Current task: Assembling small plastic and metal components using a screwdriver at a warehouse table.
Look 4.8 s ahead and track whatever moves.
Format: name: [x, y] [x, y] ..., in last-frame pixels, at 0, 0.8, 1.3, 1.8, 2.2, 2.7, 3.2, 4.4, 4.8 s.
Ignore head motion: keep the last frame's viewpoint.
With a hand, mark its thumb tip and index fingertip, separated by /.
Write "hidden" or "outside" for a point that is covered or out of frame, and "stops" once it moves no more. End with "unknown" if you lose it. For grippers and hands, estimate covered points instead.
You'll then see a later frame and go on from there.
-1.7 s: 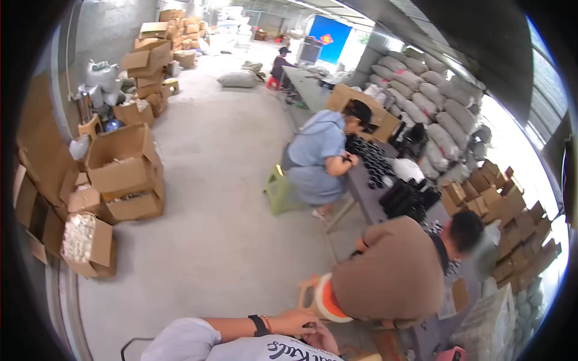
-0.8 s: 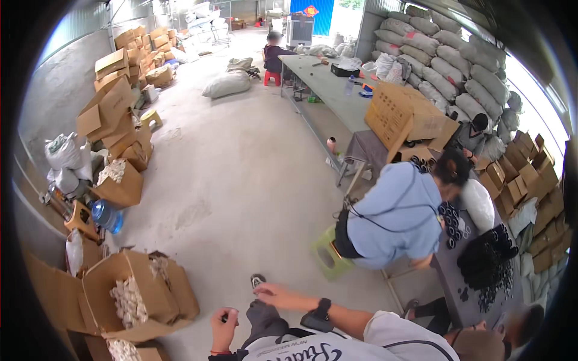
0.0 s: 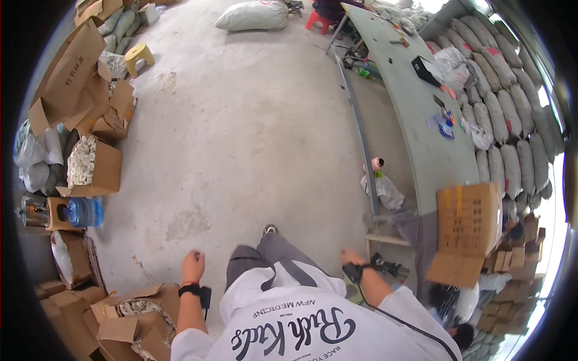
pale pink plastic bin: hidden hidden [368, 48] [368, 48] [368, 48] [383, 61] [384, 50] [329, 61] [347, 147]
left hand: [203, 255]/[200, 256] [218, 69]/[217, 75] [241, 97]/[237, 102] [271, 84]/[267, 89] [285, 94]/[281, 98] [303, 101]/[300, 105] [278, 91]/[274, 95] [275, 24]/[276, 24] [345, 61]/[342, 62]
right hand: [336, 257]/[337, 256] [337, 114]/[339, 118] [345, 43]/[346, 46] [375, 63]/[380, 66] [387, 62]/[393, 64] [397, 72]/[401, 70] [398, 71]/[404, 74] [306, 60]/[311, 59] [304, 126]/[308, 128]

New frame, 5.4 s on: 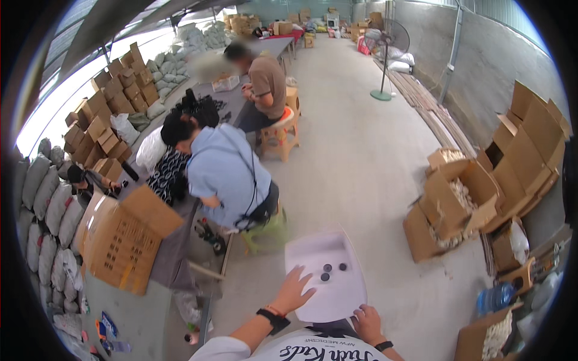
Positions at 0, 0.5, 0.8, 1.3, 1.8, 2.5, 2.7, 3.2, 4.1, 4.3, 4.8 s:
pale pink plastic bin: [326, 275] [346, 158] [347, 120] [323, 91] [288, 73] [252, 86] [244, 90] [235, 70] [227, 83] stops
small open cardboard box: [225, 82] [225, 82] [225, 82] [225, 82] [225, 82] [225, 82] [225, 82] [225, 82] [218, 91] stops
three black plastic caps: [331, 270] [345, 143] [342, 109] [317, 85] [282, 71] [243, 85] [234, 90] [229, 71] [229, 83] stops
left hand: [315, 290]/[310, 275] [311, 180]/[309, 188] [333, 118]/[332, 127] [322, 93]/[317, 95] [290, 71]/[286, 74] [268, 77]/[261, 81] [261, 79]/[255, 85] [248, 70]/[242, 73] [230, 88]/[227, 87] [252, 83]/[251, 85] [276, 90]/[278, 92]
right hand: [353, 317]/[356, 312] [370, 179]/[371, 174] [369, 132]/[369, 127] [343, 91]/[342, 87] [334, 74]/[333, 74] [283, 66]/[283, 67] [279, 71]/[279, 72] [251, 57]/[249, 62] [241, 74]/[241, 77] [267, 76]/[268, 79] [279, 79]/[280, 81]

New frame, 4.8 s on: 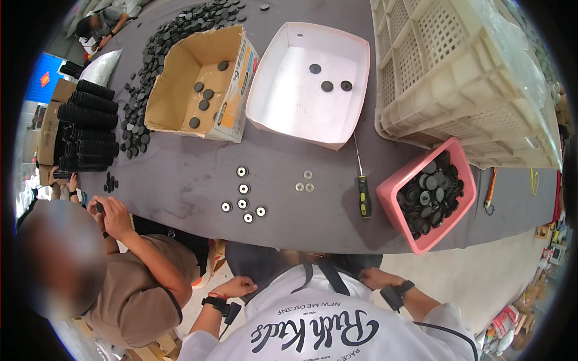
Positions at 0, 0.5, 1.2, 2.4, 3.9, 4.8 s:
green-handled screwdriver: [361, 178] [361, 178] [361, 178] [305, 246] [349, 219] [346, 221]
round black plastic cap: [261, 211] [261, 211] [261, 211] [267, 209] [284, 183] [284, 113]
silver metal ring insert: hidden hidden hidden [264, 212] [293, 187] [285, 190]
left hand: [258, 285]/[254, 287] [260, 244]/[246, 230] [268, 242]/[261, 240] [253, 199]/[272, 202] [293, 182]/[298, 182] [297, 134]/[295, 117]
right hand: [361, 281]/[359, 279] [352, 226]/[350, 218] [354, 208]/[359, 195] [328, 260]/[327, 244] [354, 237]/[359, 226] [351, 239]/[357, 228]

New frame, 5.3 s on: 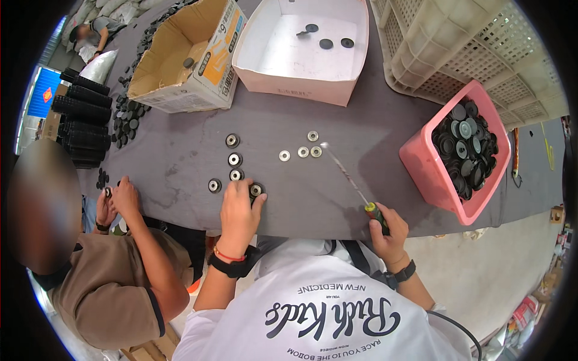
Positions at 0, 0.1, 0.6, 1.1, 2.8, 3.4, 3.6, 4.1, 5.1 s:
green-handled screwdriver: [360, 194] [348, 202] [333, 216] [328, 217] [337, 217] [331, 222] [346, 214] [338, 219] [358, 231]
round black plastic cap: [256, 190] [256, 186] [266, 186] [264, 191] [273, 178] [270, 184] [274, 180] [273, 187] [296, 244]
silver metal ring insert: [256, 190] [258, 189] [266, 185] [265, 190] [273, 177] [271, 184] [274, 180] [276, 187] [291, 224]
left hand: [261, 195]/[251, 184] [259, 187]/[252, 177] [251, 166]/[274, 178] [253, 167]/[265, 184] [246, 164]/[274, 163] [258, 168]/[276, 181] [258, 171]/[277, 173] [247, 173]/[286, 173] [314, 263]/[305, 249]
right hand: [372, 220]/[377, 204] [367, 224]/[371, 209] [355, 239]/[359, 221] [351, 239]/[354, 219] [359, 241]/[364, 221] [349, 246]/[353, 225] [360, 242]/[367, 222] [362, 243]/[367, 221] [382, 225]/[397, 220]

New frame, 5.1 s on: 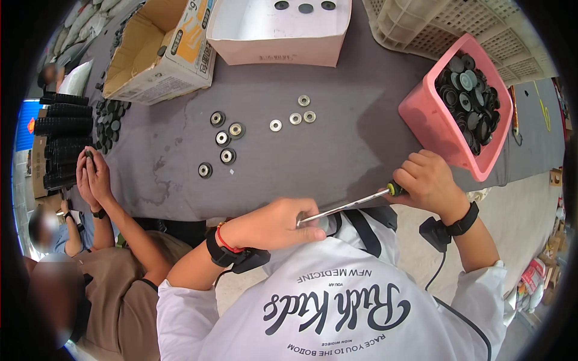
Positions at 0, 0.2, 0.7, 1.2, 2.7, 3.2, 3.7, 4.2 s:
green-handled screwdriver: [366, 199] [366, 187] [365, 167] [362, 167] [364, 167] [371, 161] [364, 166] [350, 177]
round black plastic cap: [301, 220] [299, 209] [260, 100] [234, 32] [244, 39] stops
round black plastic cap: [236, 130] [236, 130] [236, 130] [236, 130] [236, 130] [236, 130] [249, 133] [284, 139]
silver metal ring insert: [275, 125] [275, 125] [275, 125] [275, 125] [275, 125] [300, 119] [305, 109] [305, 109]
silver metal ring insert: [294, 200] [299, 210] hidden hidden hidden [314, 67] stops
silver metal ring insert: [236, 130] [236, 130] [236, 130] [236, 130] [236, 130] [236, 130] [250, 131] [284, 139]
left hand: [324, 240]/[311, 225] [326, 227]/[314, 217] [250, 69]/[268, 85] [228, 7]/[250, 11] [277, 67]/[272, 68] [308, 127]/[300, 102] [251, 137]/[241, 126] [273, 137]/[283, 135]
right hand: [390, 189]/[406, 182] [385, 181]/[403, 173] [376, 175]/[391, 175] [375, 175]/[390, 175] [375, 175]/[390, 171] [382, 171]/[396, 168] [376, 176]/[389, 166] [363, 200]/[366, 176]

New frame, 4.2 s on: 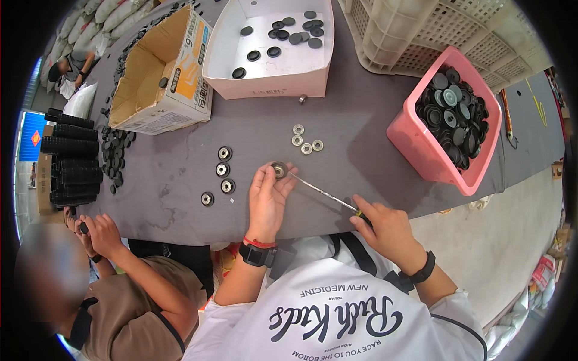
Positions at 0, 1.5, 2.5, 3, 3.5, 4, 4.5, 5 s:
green-handled screwdriver: [341, 202] [320, 207] [339, 212] [332, 219] [342, 214] [328, 212] [369, 189] [367, 191]
round black plastic cap: [278, 170] [263, 171] [282, 196] [282, 194] [278, 187] [284, 190] [293, 132] [304, 68]
silver metal ring insert: [278, 170] [263, 171] [283, 196] [282, 194] [278, 187] [284, 189] [285, 146] [287, 151]
left hand: [268, 168]/[277, 165] [246, 163]/[264, 158] [267, 170]/[286, 188] [269, 168]/[280, 188] [261, 169]/[277, 178] [272, 173]/[287, 186] [299, 135]/[286, 138] [308, 113]/[294, 107]
right hand: [355, 222]/[357, 200] [330, 224]/[337, 212] [340, 220]/[350, 217] [335, 226]/[346, 232] [343, 220]/[354, 225] [328, 219]/[341, 224] [370, 193]/[378, 203] [367, 196]/[376, 204]

